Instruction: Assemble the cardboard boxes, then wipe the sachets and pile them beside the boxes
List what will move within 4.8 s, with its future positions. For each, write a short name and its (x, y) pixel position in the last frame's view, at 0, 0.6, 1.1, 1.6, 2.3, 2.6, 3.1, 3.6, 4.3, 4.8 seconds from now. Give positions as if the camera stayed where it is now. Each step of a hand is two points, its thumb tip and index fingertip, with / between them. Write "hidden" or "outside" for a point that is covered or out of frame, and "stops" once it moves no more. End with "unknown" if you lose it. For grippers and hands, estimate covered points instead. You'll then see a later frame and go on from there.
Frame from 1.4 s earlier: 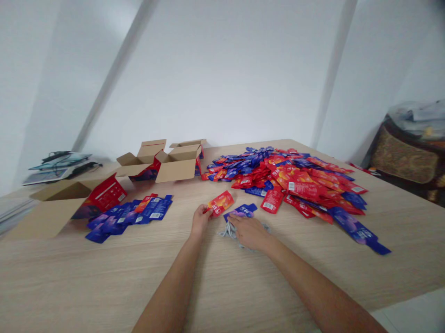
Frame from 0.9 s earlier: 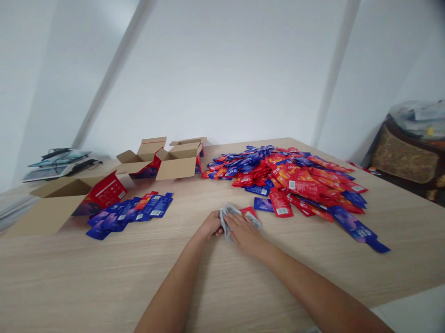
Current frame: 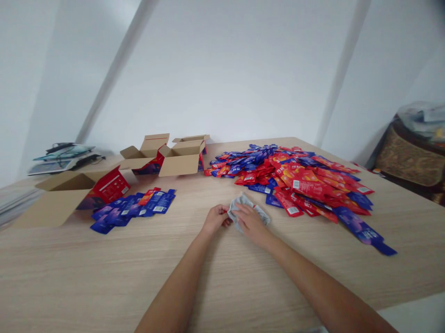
grey wiping cloth: (246, 211) (267, 206) (243, 209) (263, 205) (244, 209) (261, 207) (268, 206) (243, 210) (263, 205) (267, 210)
red sachet: (235, 211) (236, 212) (239, 215) (236, 210) (228, 211) (235, 209) (238, 212) (234, 209) (219, 202) (168, 200)
left hand: (231, 215)/(230, 211) (229, 219)/(232, 208) (232, 209)/(230, 223) (228, 209)/(228, 216) (229, 212)/(228, 218) (228, 211)/(225, 218) (229, 211)/(229, 214) (228, 216)/(230, 213) (226, 214)/(229, 205) (183, 201)/(176, 199)
right hand: (242, 218)/(233, 210) (264, 215)/(254, 204) (243, 224)/(232, 209) (259, 213)/(249, 200) (243, 225)/(231, 214) (253, 216)/(246, 209) (262, 213)/(253, 203) (243, 223)/(231, 210) (261, 215)/(249, 206) (267, 203)/(271, 193)

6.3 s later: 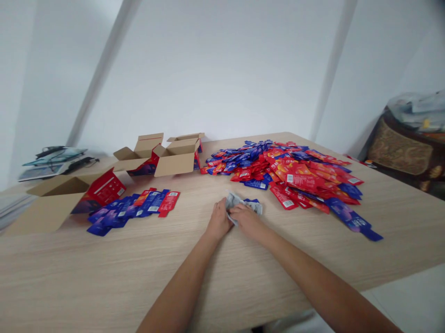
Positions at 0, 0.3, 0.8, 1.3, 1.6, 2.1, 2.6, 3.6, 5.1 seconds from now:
grey wiping cloth: (241, 205) (257, 199) (264, 195) (247, 214) (255, 196) (257, 200) (258, 200) (255, 200) (256, 190)
blue sachet: (250, 203) (247, 205) (241, 209) (235, 214) (238, 208) (234, 212) (233, 210) (170, 200) (174, 201)
blue sachet: (256, 185) (256, 185) (256, 185) (256, 185) (256, 185) (256, 185) (256, 185) (256, 185) (241, 193)
left hand: (234, 218)/(231, 199) (234, 214)/(230, 200) (236, 217)/(234, 197) (239, 219)/(232, 197) (232, 202)/(231, 204) (231, 209)/(231, 206) (222, 206)/(223, 204) (186, 201)/(189, 192) (255, 205)/(253, 195)
right hand: (238, 221)/(227, 220) (255, 213)/(242, 204) (257, 202)/(251, 194) (249, 210)/(240, 203) (257, 199)/(252, 189) (250, 212)/(242, 201) (255, 210)/(245, 200) (251, 206)/(245, 197) (262, 197)/(258, 183)

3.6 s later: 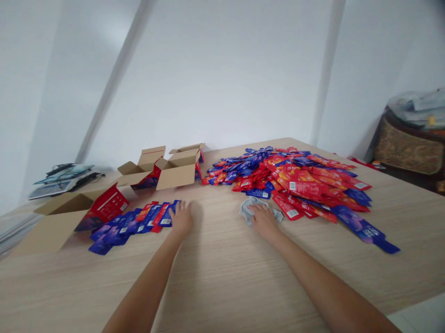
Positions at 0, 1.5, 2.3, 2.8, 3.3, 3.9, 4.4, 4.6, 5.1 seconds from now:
grey wiping cloth: (258, 210) (258, 200) (251, 214) (260, 212) (242, 221) (246, 217) (247, 212) (244, 220) (251, 225)
blue sachet: (259, 193) (244, 203) (246, 213) (240, 218) (236, 225) (231, 233) (237, 233) (237, 236) (240, 234)
left hand: (188, 214)/(191, 204) (259, 216)/(255, 205) (235, 226)/(241, 224) (239, 225)/(238, 215) (233, 222)/(233, 224) (234, 224)/(234, 228) (232, 226)/(233, 228) (232, 226)/(235, 228) (232, 221)/(235, 225)
right hand: (254, 217)/(247, 208) (265, 207)/(260, 193) (248, 224)/(239, 213) (259, 217)/(249, 208) (239, 231)/(228, 218) (246, 224)/(235, 212) (247, 220)/(238, 210) (240, 224)/(236, 216) (248, 224)/(244, 220)

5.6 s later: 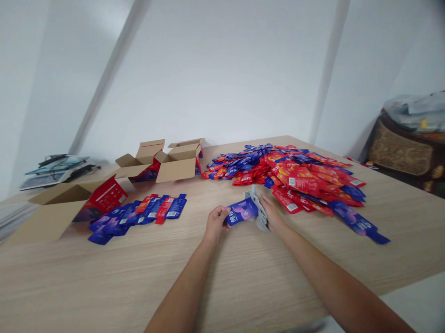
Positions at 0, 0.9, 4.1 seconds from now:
blue sachet: (241, 212) (238, 207) (178, 205)
left hand: (231, 210)/(228, 216) (237, 209)/(237, 213) (235, 207)/(232, 203)

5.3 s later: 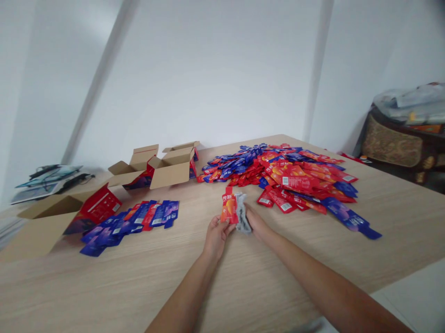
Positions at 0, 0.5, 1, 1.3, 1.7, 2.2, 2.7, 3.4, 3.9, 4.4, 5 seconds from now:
grey wiping cloth: (242, 213) (248, 209) (262, 196) (231, 219) (238, 215) (240, 208) (237, 211) (251, 204) (241, 210) (242, 213) (248, 207)
red sachet: (229, 207) (238, 215) (237, 219) (231, 219) (221, 218) (233, 215) (230, 240) (226, 223) (198, 211) (166, 209) (146, 216)
bunch of mostly blue sachets: (116, 227) (116, 227) (116, 227) (116, 227) (116, 227) (116, 227) (116, 227) (116, 227) (116, 227) (117, 226) (99, 236)
left hand: (229, 220)/(224, 218) (246, 228)/(244, 226) (237, 225)/(236, 228) (231, 229)/(232, 226) (216, 212)/(216, 214) (225, 214)/(231, 218) (228, 219)/(236, 217) (228, 220)/(229, 220) (211, 217)/(212, 207) (170, 210)/(171, 202) (152, 217)/(154, 209)
right hand: (241, 204)/(237, 205) (244, 206)/(243, 205) (259, 194)/(256, 191) (228, 227)/(226, 218) (236, 217)/(236, 216) (240, 212)/(240, 209) (230, 225)/(225, 208) (251, 196)/(251, 199) (243, 210)/(245, 202) (242, 214)/(240, 207) (248, 208)/(246, 201)

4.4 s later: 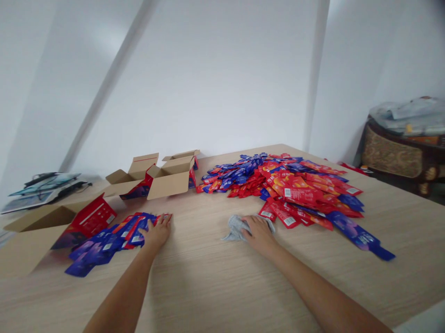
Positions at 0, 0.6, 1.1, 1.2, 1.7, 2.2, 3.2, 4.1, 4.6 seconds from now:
grey wiping cloth: (243, 228) (250, 221) (239, 236) (240, 239) (241, 218) (254, 221) (243, 225) (229, 242) (238, 233)
red sachet: (163, 222) (142, 230) (149, 235) stops
red sachet: hidden hidden (239, 191) (239, 191) (231, 228) (235, 237) (233, 246) (232, 226) (230, 220)
bunch of mostly blue sachets: (109, 242) (89, 253) (96, 251) stops
left hand: (168, 223)/(169, 214) (148, 231)/(150, 222) (237, 199)/(239, 192) (238, 197)/(240, 192) (227, 224)/(231, 223) (228, 238)/(231, 234) (234, 247)/(228, 229) (215, 228)/(227, 229) (228, 231)/(228, 227)
right hand: (244, 229)/(242, 221) (250, 222)/(248, 215) (246, 238)/(232, 234) (247, 240)/(233, 239) (247, 224)/(238, 213) (254, 226)/(244, 218) (244, 235)/(235, 222) (237, 252)/(219, 254) (237, 229)/(232, 223)

